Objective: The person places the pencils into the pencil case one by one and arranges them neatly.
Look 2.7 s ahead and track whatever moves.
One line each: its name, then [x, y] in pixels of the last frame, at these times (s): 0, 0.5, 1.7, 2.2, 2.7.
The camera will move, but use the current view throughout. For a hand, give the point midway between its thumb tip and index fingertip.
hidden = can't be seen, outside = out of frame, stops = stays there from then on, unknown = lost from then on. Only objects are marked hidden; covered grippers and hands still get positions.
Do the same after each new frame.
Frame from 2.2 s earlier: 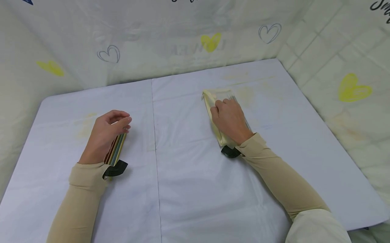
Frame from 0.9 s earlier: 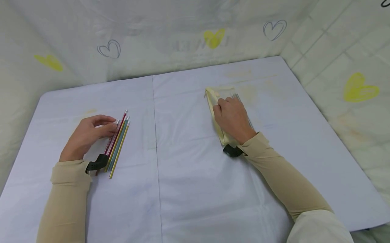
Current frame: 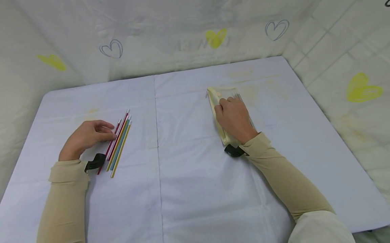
red pencil: [109, 147] [107, 145] [104, 142] [113, 140] [133, 140]
left hand: [121, 132] [119, 134] [110, 129] [119, 126] [138, 126]

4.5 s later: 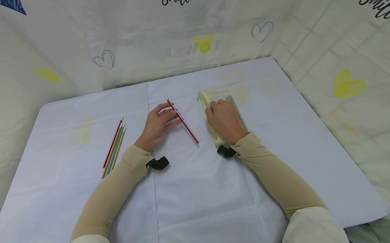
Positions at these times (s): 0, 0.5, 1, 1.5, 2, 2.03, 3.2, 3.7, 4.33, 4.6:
red pencil: [182, 120] [191, 116] [199, 115] [202, 116] [204, 116] [205, 116] [208, 116] hidden hidden hidden
left hand: [179, 108] [188, 105] [195, 105] [199, 105] [204, 104] [204, 104] [211, 106] [213, 108] [199, 107] [186, 108]

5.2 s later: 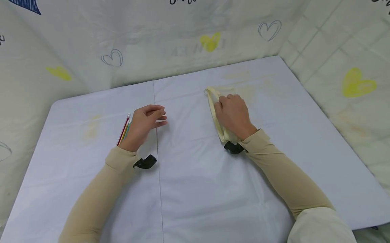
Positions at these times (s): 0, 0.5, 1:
left hand: [168, 110] [147, 112] [134, 118]

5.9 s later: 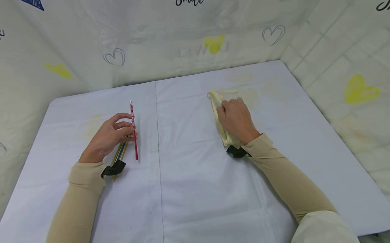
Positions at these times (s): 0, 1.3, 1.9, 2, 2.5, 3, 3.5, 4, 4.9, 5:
red pencil: [134, 131] [157, 130] [171, 127] [173, 127] [183, 125] [189, 120] [195, 115] [203, 114] [214, 116] [214, 116]
left hand: [138, 123] [161, 122] [173, 118] [176, 118] [185, 117] [192, 113] [197, 109] [205, 106] [216, 109] [216, 110]

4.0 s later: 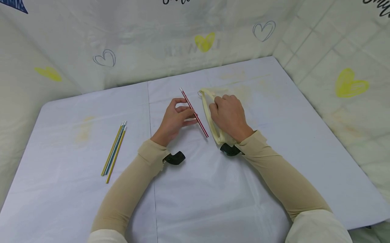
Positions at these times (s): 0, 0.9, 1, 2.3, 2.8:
red pencil: [194, 113] [205, 115] [206, 115] [208, 102] hidden
left hand: [196, 106] [207, 108] [208, 108] [217, 110] [208, 108]

